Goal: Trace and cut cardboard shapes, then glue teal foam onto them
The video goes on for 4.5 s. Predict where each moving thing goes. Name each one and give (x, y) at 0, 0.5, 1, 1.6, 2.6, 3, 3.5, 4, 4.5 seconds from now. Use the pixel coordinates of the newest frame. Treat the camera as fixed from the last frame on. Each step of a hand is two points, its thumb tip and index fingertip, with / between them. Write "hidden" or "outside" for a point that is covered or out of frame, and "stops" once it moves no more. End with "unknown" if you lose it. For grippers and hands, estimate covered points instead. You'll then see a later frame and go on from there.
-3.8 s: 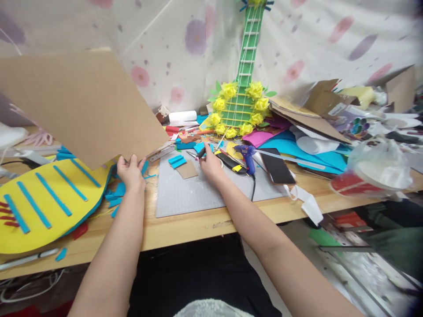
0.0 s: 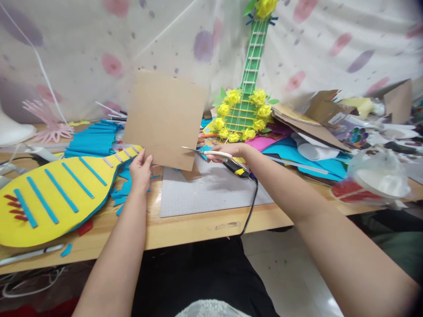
large cardboard sheet: (165, 121) (168, 124) (168, 123) (172, 122) (171, 107) (174, 113) (176, 119) (176, 114) (168, 118)
white-handled scissors: (210, 153) (213, 154) (213, 154) (215, 153) (217, 154) (220, 158) (216, 156) (215, 155) (201, 159)
left hand: (152, 156)/(147, 146) (157, 156)/(153, 148) (156, 156)/(151, 148) (162, 158)/(156, 149) (161, 157)/(154, 148) (159, 158)/(153, 148) (163, 160)/(157, 150) (162, 158)/(155, 148) (161, 156)/(133, 147)
right hand: (206, 160)/(210, 162) (207, 160)/(210, 162) (207, 160)/(214, 161) (207, 160)/(216, 161) (208, 162)/(217, 163) (209, 163)/(221, 167) (203, 163)/(214, 166) (202, 161)/(212, 164) (193, 164)/(202, 168)

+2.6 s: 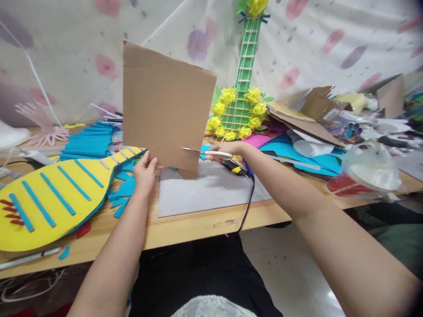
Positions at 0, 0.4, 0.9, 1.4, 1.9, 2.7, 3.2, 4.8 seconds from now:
large cardboard sheet: (167, 107) (170, 113) (172, 119) (172, 114) (164, 119) (160, 123) (163, 119) (173, 117)
white-handled scissors: (210, 153) (213, 156) (207, 155) (207, 154) (196, 158) (194, 155) (196, 156) (201, 159)
left hand: (157, 158)/(151, 149) (156, 159)/(150, 149) (160, 161)/(154, 151) (159, 159)/(152, 149) (158, 156)/(130, 149) (159, 160)/(138, 152) (160, 159)/(140, 152) (162, 161)/(144, 148)
right hand: (205, 161)/(213, 162) (206, 163)/(218, 166) (200, 162)/(211, 165) (198, 160)/(209, 164) (189, 163)/(199, 167) (185, 159)/(200, 165) (188, 162)/(199, 164) (197, 162)/(207, 169)

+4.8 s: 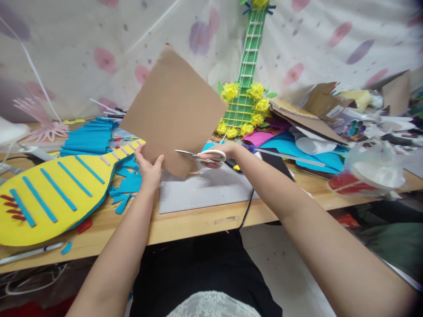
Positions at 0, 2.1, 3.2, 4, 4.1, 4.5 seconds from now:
large cardboard sheet: (174, 113) hidden (174, 121) (170, 123) (175, 118) (175, 114)
white-handled scissors: (202, 156) (189, 151) (185, 147) (190, 149) (187, 147) (185, 146)
right hand: (198, 158)/(208, 166) (182, 158)/(198, 158) (177, 154)/(191, 156) (182, 155)/(196, 157) (179, 153)/(194, 156) (179, 155)/(194, 153)

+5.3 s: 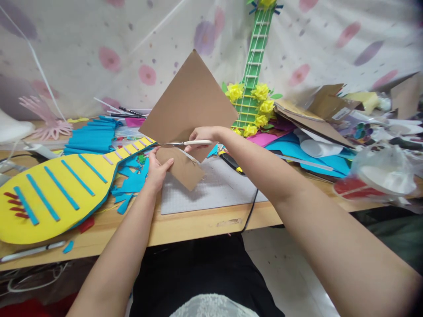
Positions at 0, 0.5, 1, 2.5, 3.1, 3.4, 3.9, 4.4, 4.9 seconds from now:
large cardboard sheet: (190, 106) (186, 137) (186, 137) hidden (146, 111) stops
white-handled scissors: (186, 144) (186, 143) (193, 149) (230, 146) (220, 148) (217, 149) (216, 151) (216, 151) (227, 155)
cardboard strip: (182, 168) (175, 172) (171, 161) (203, 139) (196, 148) (195, 153) (202, 145) (204, 143) (212, 145)
yellow and teal craft guitar: (57, 190) (57, 190) (57, 190) (57, 190) (57, 190) (57, 190) (57, 190) (57, 190) (67, 183)
left hand: (174, 159)/(160, 147) (171, 161)/(158, 150) (166, 154)/(149, 148) unknown
right hand: (184, 153)/(197, 150) (182, 153)/(192, 150) (188, 165)/(190, 158) (219, 149)/(221, 147) (211, 153)/(214, 150) (210, 156)/(212, 152) (203, 152)/(206, 151) (203, 155)/(202, 154) (216, 156)/(206, 150)

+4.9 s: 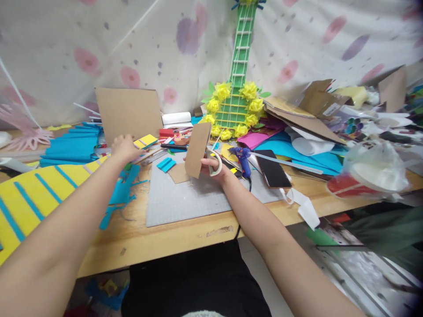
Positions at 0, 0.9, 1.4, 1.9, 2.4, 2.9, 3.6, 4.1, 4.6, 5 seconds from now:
white-handled scissors: (214, 159) (206, 158) (206, 162) (208, 159) (208, 157) (212, 157) (199, 153) (203, 149) (207, 145) (198, 149)
cardboard strip: (198, 150) (197, 148) (197, 151) (200, 150) (199, 149) (201, 151) (190, 145) (170, 155) (171, 153) (179, 182)
yellow and teal craft guitar: (43, 198) (45, 215) (54, 221) (53, 221) (46, 224) (44, 200) (48, 199) stops
left hand: (151, 152)/(137, 142) (164, 164)/(162, 151) (169, 164)/(163, 153) (169, 165)/(165, 154) (169, 164)/(165, 153) (153, 157)/(151, 148) (170, 155)/(161, 147) (145, 155)/(142, 150) (159, 158)/(160, 156) (176, 177)/(177, 170)
right hand: (202, 161)/(192, 155) (192, 155)/(191, 148) (192, 157)/(193, 150) (194, 156)/(194, 150) (194, 156)/(194, 149) (199, 158)/(198, 153) (187, 153)/(190, 152) unknown

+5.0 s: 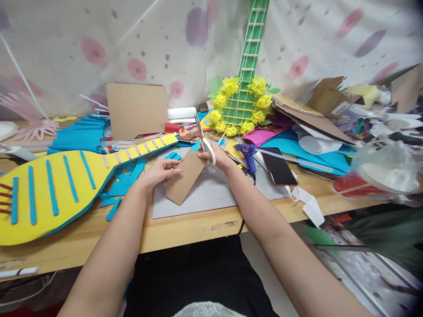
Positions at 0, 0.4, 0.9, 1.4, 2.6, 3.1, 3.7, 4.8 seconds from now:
white-handled scissors: (205, 144) (201, 154) (192, 161) (195, 159) (204, 155) (204, 156) (206, 146) (201, 159)
cardboard strip: (186, 176) (169, 153) (172, 157) (174, 158) (178, 160) (179, 167) (177, 146) (168, 150)
left hand: (183, 170)/(183, 164) (167, 150)/(165, 149) (168, 152)/(166, 151) (170, 154)/(169, 152) (176, 156)/(176, 152) (180, 163)/(181, 154) (170, 151)/(172, 151) (173, 155)/(175, 154)
right hand: (198, 155)/(200, 151) (190, 153)/(197, 157) (181, 163)/(193, 171) (183, 163)/(197, 170) (195, 157)/(206, 165) (199, 158)/(206, 168) (199, 143)/(204, 156) (195, 156)/(197, 170)

